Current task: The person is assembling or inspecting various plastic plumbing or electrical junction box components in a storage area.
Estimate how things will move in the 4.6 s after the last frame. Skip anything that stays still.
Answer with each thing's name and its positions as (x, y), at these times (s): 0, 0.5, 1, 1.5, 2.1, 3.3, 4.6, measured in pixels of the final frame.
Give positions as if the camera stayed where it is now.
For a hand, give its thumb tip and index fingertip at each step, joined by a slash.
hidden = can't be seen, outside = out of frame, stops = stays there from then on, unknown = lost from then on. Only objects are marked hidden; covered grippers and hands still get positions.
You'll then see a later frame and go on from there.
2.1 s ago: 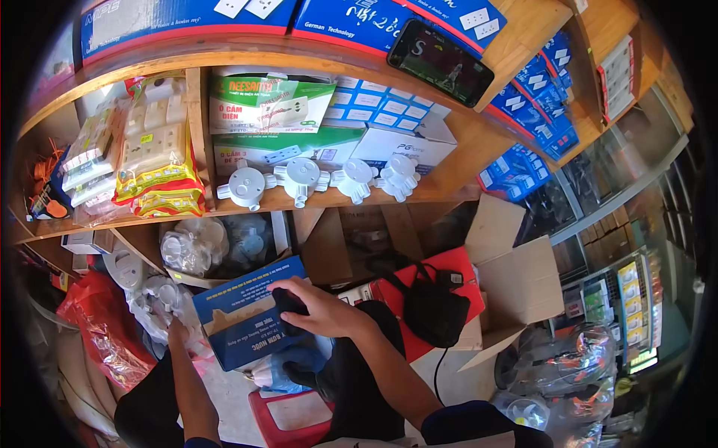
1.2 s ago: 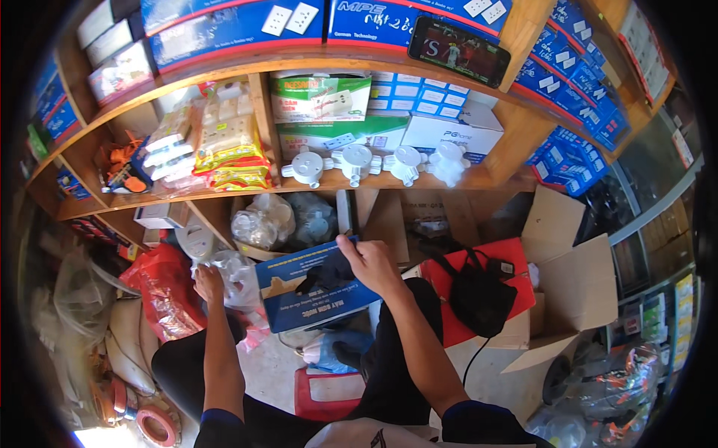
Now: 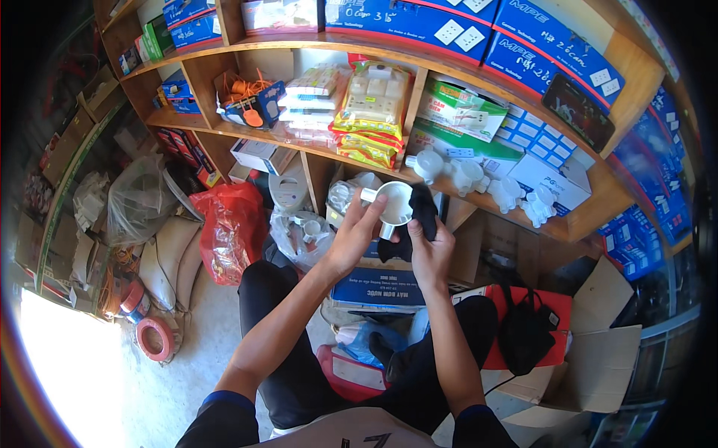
white round plastic junction box: (394, 205) (382, 218) (379, 217) (393, 228) (398, 224) (371, 245) (390, 200)
black cloth: (417, 220) (397, 250) (387, 256) (383, 275) (392, 271) (390, 228) (417, 229)
left hand: (381, 193)/(390, 195) (369, 201)/(380, 213) (377, 208)/(368, 204) (393, 224)/(379, 216) (401, 219)/(390, 213) (385, 239)/(392, 205) (369, 188)/(378, 185)
right hand: (409, 218)/(413, 216) (398, 230)/(409, 232) (406, 219)/(402, 219) (421, 219)/(397, 225) (432, 221)/(406, 232) (377, 243)/(388, 207) (403, 224)/(419, 222)

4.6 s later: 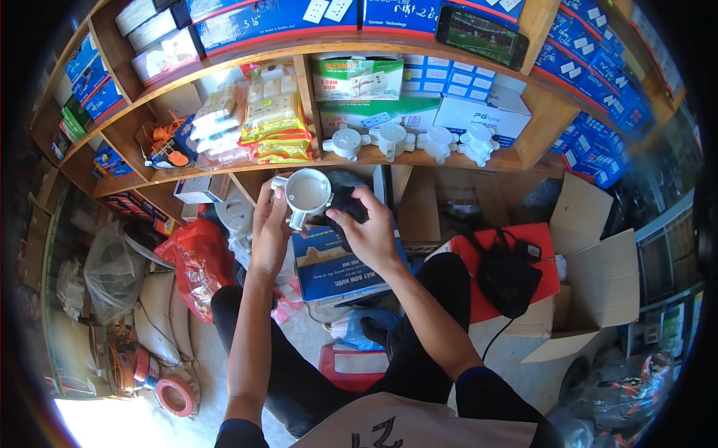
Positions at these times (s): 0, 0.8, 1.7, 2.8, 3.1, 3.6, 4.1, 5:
white round plastic junction box: (307, 192) (314, 195) hidden (297, 217) (295, 221) (293, 226) (304, 226) (320, 211)
black cloth: (347, 209) (345, 249) (324, 228) (312, 237) (321, 234) (314, 232) (322, 230) (342, 198)
left hand: (281, 188)/(293, 181) (307, 200)/(310, 185) (306, 210)/(327, 207) (299, 200)/(316, 200) (312, 204)/(325, 209) (296, 199)/(311, 202) (299, 195)/(313, 203) (306, 191)/(323, 201)
right hand: (328, 210)/(344, 202) (336, 200)/(337, 211) (307, 247)/(317, 190) (308, 222)/(317, 194) (320, 213)/(321, 209) (305, 228)/(319, 216) (332, 200)/(327, 222) (337, 199)/(345, 207)

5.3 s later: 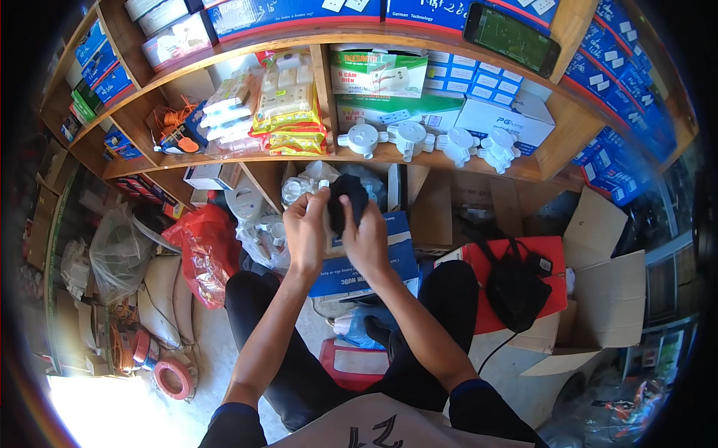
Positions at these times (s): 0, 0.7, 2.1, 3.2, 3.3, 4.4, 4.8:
white round plastic junction box: (325, 211) (318, 206) (307, 219) (326, 214) (337, 204) (357, 206) (326, 193)
black cloth: (347, 202) (343, 200) (325, 232) (345, 212) (352, 212) (374, 256) (373, 194)
left hand: (318, 189)/(329, 200) (338, 199)/(335, 200) (303, 195)/(321, 200) (310, 191)/(333, 192) (315, 195)/(330, 196) (335, 204)/(347, 212) (316, 195)/(325, 203)
right hand: (333, 208)/(343, 214) (330, 215)/(342, 211) (314, 240)/(338, 241) (320, 245)/(343, 177) (328, 231)/(347, 175) (387, 179)/(362, 207) (371, 183)/(371, 189)

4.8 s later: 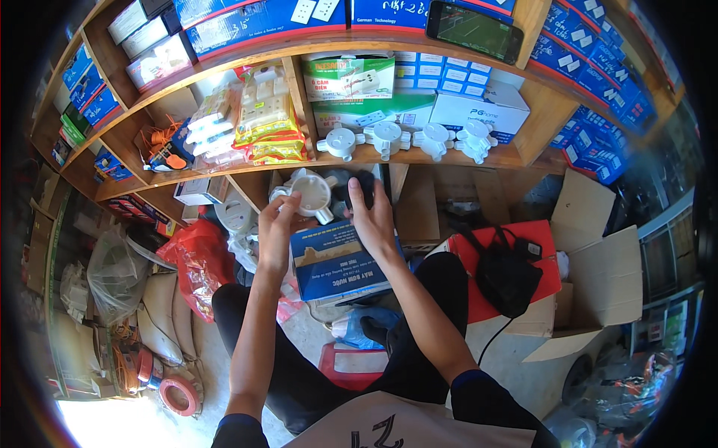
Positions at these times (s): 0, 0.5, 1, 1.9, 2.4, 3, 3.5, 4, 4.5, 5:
white round plastic junction box: (311, 195) (303, 208) (293, 210) (265, 204) (244, 209) (288, 214) (278, 216) (294, 228) (280, 226) (291, 261)
black cloth: (356, 193) (323, 197) (314, 206) (300, 202) (290, 229) (312, 223) (303, 214) (317, 240) (300, 229) (302, 244)
left hand: (301, 196)/(310, 205) (320, 213)/(312, 184) (310, 195)/(313, 184) (285, 196)/(275, 183) (258, 201)/(248, 190) (300, 201)/(312, 208) (288, 196)/(301, 197) (316, 219)/(314, 225) (296, 215)/(299, 223) (291, 208)/(309, 234)
right hand: (352, 182)/(354, 188) (329, 207)/(324, 185) (317, 224)/(324, 220) (318, 214)/(331, 202) (308, 249)/(301, 198) (312, 228)/(315, 210) (311, 230)/(319, 194) (311, 236)/(318, 237) (304, 246)/(321, 227) (297, 255)/(305, 247)

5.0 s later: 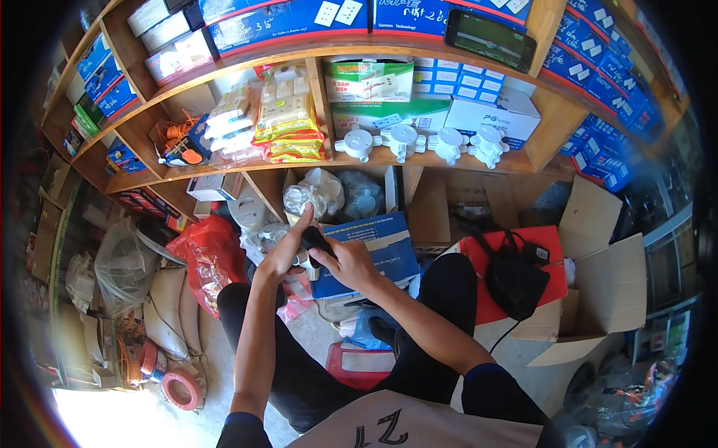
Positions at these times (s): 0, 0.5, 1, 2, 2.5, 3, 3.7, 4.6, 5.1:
white round plastic junction box: (305, 258) (313, 249) (316, 231) (319, 222) (322, 219) (325, 216) hidden hidden hidden
black cloth: (316, 242) (322, 232) (333, 219) (375, 183) (337, 201) (345, 213) (352, 229) (341, 207) (366, 204)
left hand: (308, 205)/(323, 232) (306, 202)/(324, 227) (320, 203)/(340, 206) (304, 186)/(324, 197) (312, 196)/(324, 194) (300, 197)/(320, 194) (346, 215)/(342, 204) (336, 217)/(329, 209) (322, 208)/(309, 201)
right hand: (312, 252)/(319, 244) (318, 235)/(325, 238) (329, 222)/(334, 227) (395, 183)/(387, 185) (348, 211)/(358, 189) (334, 211)/(340, 191) (350, 200)/(351, 199) (371, 186)/(373, 219) (417, 174)/(386, 167)

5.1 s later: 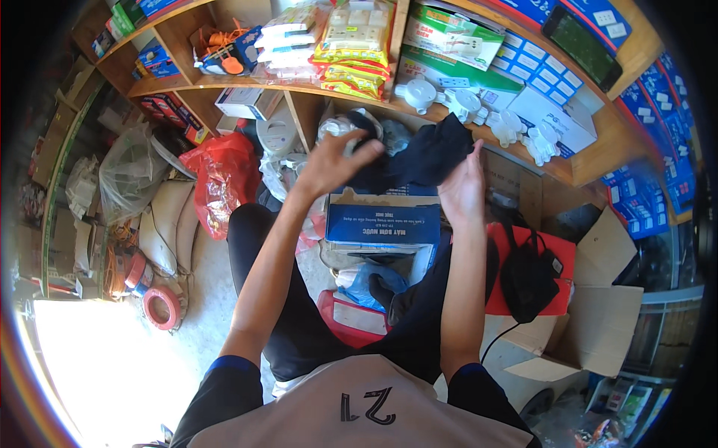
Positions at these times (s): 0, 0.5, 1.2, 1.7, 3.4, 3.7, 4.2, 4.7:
white round plastic junction box: hidden hidden hidden (392, 163) (403, 158) (382, 147) (373, 172) (410, 153)
black cloth: (417, 157) (418, 167) (367, 196) (369, 207) (403, 196) (416, 172) (412, 186) (421, 184)
left hand: (371, 147)/(355, 137) (387, 179)/(384, 163) (365, 142)/(381, 136) (396, 183)/(407, 164) (400, 165)/(393, 154) (368, 129)/(385, 145) (371, 140)/(383, 157) (395, 166)/(391, 149)
right hand: (480, 144)/(448, 126) (464, 141)/(429, 132) (378, 169)/(366, 184) (374, 190)/(362, 188) (387, 161)/(387, 155) (403, 166)/(403, 148) (392, 174)/(398, 167) (397, 166)/(407, 158)

